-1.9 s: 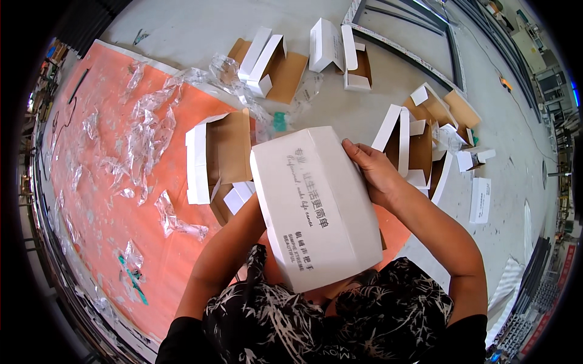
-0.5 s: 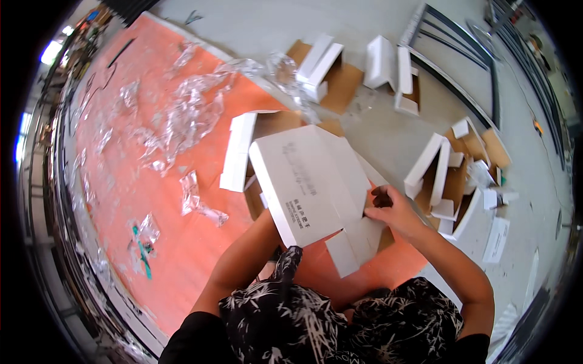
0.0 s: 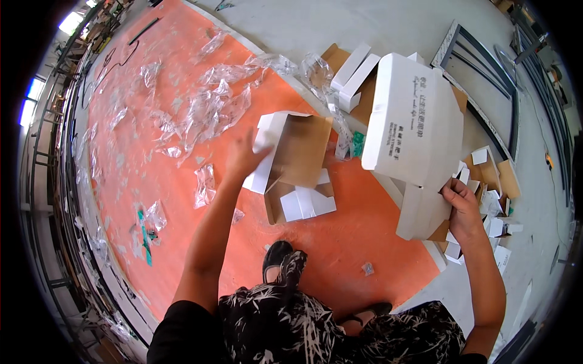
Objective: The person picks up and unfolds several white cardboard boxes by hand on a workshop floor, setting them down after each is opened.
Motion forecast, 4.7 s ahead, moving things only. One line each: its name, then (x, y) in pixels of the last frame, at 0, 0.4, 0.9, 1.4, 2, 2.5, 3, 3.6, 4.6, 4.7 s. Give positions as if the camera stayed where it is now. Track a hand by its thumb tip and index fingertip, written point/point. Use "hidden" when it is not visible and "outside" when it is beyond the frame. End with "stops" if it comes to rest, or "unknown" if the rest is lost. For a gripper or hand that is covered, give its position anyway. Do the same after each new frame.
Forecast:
white cardboard box: (417, 141) (328, 159) (303, 173) (309, 174) (303, 167) (298, 161) (292, 151) stops
white cardboard box: (466, 206) (466, 206) (466, 206) (466, 206) (466, 206) (477, 204) (480, 178) (373, 177) (424, 146) (427, 145)
left hand: (269, 151)/(249, 128) (295, 206)/(292, 188) (276, 194)/(277, 178) (315, 173)/(314, 150) (314, 170)/(310, 146) (307, 165)/(307, 145) (313, 145)/(311, 127) (351, 181)/(344, 166) (330, 171)/(345, 171) (329, 170)/(348, 166)
right hand: (444, 188)/(439, 182) (357, 193)/(356, 190) (330, 200)/(338, 198) (335, 219)/(344, 217) (360, 211)/(365, 209) (460, 214)/(484, 209) (490, 205)/(493, 195) (405, 207)/(401, 196) (466, 183)/(463, 167) (464, 188)/(460, 168)

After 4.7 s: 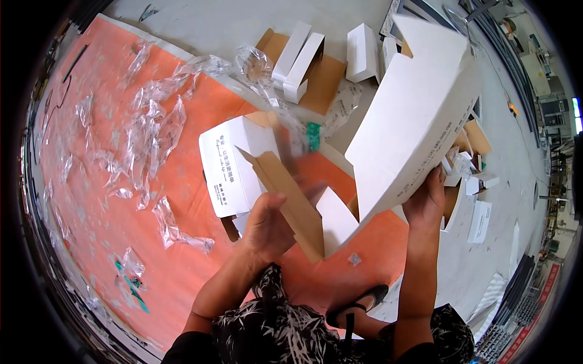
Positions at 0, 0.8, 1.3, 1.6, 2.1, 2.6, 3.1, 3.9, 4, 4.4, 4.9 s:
white cardboard box: (232, 164) (232, 164) (232, 164) (232, 164) (232, 164) (232, 164) (232, 164) (158, 150) (193, 157) (192, 151) (192, 151)
white cardboard box: (392, 136) (237, 161) (296, 152) (298, 148) (294, 147) (293, 143) (306, 151) (360, 144) (348, 143) (242, 174) (231, 175)
left hand: (283, 192)/(302, 175) (220, 180)/(204, 115) (223, 151)/(258, 122) (283, 169)/(299, 175) (296, 192)/(286, 175) (292, 198)/(303, 181) (298, 216)/(296, 202) (178, 230)/(166, 204) (214, 229)/(208, 203) (286, 236)/(283, 226) (244, 154)/(243, 137)
right hand: (438, 170)/(430, 147) (358, 229)/(384, 173) (348, 213)/(345, 172) (330, 199)/(322, 171) (315, 195)/(308, 188) (317, 190)/(342, 159) (328, 181)/(336, 171) (374, 180)/(373, 175) (370, 179)/(369, 172) (267, 190)/(277, 185) (264, 196)/(276, 194)

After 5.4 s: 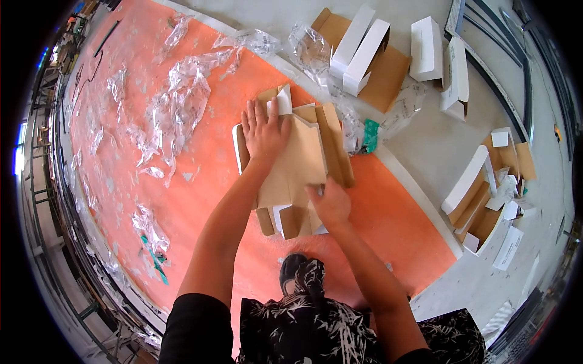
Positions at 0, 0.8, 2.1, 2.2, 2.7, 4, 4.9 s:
white cardboard box: (287, 166) (281, 162) (233, 180) stops
white cardboard box: (375, 66) (375, 66) (373, 200) (368, 205) (383, 204) (377, 200) (344, 211)
left hand: (287, 121)/(275, 99) (305, 169)/(288, 143) (375, 204)/(365, 177) (366, 195)/(342, 169) (380, 202)/(368, 184) (338, 207)/(342, 185) (311, 190)/(297, 161)
right hand: (309, 190)/(324, 188) (352, 113)/(366, 106) (410, 211)/(398, 208) (386, 225)/(383, 227) (370, 241)/(382, 243) (406, 210)/(403, 198) (378, 252)/(373, 227)

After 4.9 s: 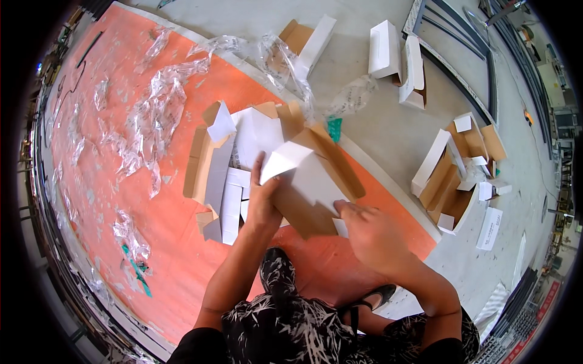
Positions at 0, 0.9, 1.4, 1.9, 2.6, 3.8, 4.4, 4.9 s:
white cardboard box: (210, 171) (210, 171) (210, 171) (210, 171) (210, 171) (225, 169) (225, 183) (233, 162)
white cardboard box: (310, 184) (326, 200) (317, 190) (301, 191) (301, 169) (358, 140) (256, 161) (284, 159)
left hand: (281, 177)/(267, 155) (292, 189)/(296, 170) (279, 174)/(287, 174) (252, 160)/(263, 152) (262, 156)/(269, 149) (245, 183)/(237, 185) (287, 213)/(281, 201) (263, 215)/(265, 201)
right hand: (350, 227)/(341, 204) (344, 182)/(357, 144) (338, 178)/(337, 161) (350, 224)/(343, 213) (325, 245)/(320, 223) (378, 188)/(382, 180) (276, 197)/(283, 188) (301, 192)/(308, 186)

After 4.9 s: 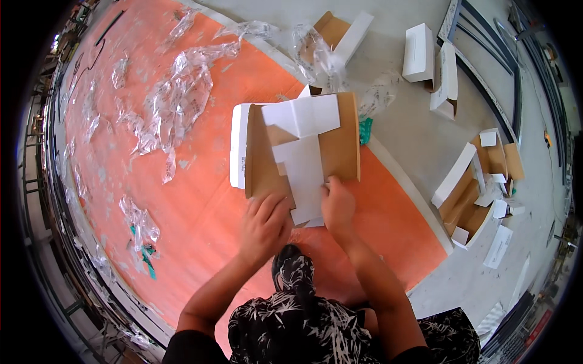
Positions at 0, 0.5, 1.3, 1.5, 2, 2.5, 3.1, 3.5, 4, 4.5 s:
white cardboard box: (308, 155) (312, 155) (322, 160) (310, 155) (375, 132) (291, 146) (294, 146) (301, 151) (293, 160) (293, 160)
white cardboard box: (457, 182) (457, 182) (457, 182) (457, 182) (457, 182) (457, 182) (457, 182) (456, 154) (378, 176) (390, 161)
left hand: (284, 212)/(287, 198) (310, 141)/(310, 115) (303, 187)/(300, 162) (295, 186)/(288, 160) (308, 186)/(310, 163) (289, 236)/(291, 230) (310, 177)/(304, 150) (297, 163)/(293, 144) (384, 198)/(367, 162) (367, 175)/(354, 151)
right hand: (322, 190)/(329, 185) (308, 208)/(317, 188) (358, 161)/(367, 152) (349, 160)/(357, 171) (394, 135)/(389, 138) (334, 155)/(339, 160) (439, 174)/(458, 175) (452, 189)/(452, 173) (416, 200)/(394, 194) (374, 206)/(409, 179)

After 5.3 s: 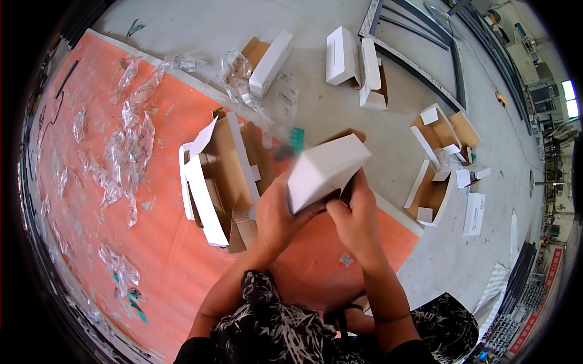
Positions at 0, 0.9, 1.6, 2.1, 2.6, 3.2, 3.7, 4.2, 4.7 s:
white cardboard box: (326, 171) (309, 166) (305, 177) (306, 192) (317, 238) (281, 204) (267, 194) (264, 185) (275, 192)
left hand: (323, 209)/(293, 170) (294, 178)/(264, 137) (267, 165)/(242, 126) (264, 157)/(274, 144) (278, 184)/(287, 175) (248, 157)/(255, 150) (219, 155)/(227, 148) (221, 148)/(227, 139) (241, 158)/(248, 148)
right hand: (330, 197)/(346, 158) (337, 204)/(339, 174) (335, 212)/(342, 159) (329, 211)/(336, 165) (324, 173)/(327, 147) (313, 282)/(286, 222) (327, 260)/(337, 227) (315, 258)/(312, 227) (322, 265)/(306, 256)

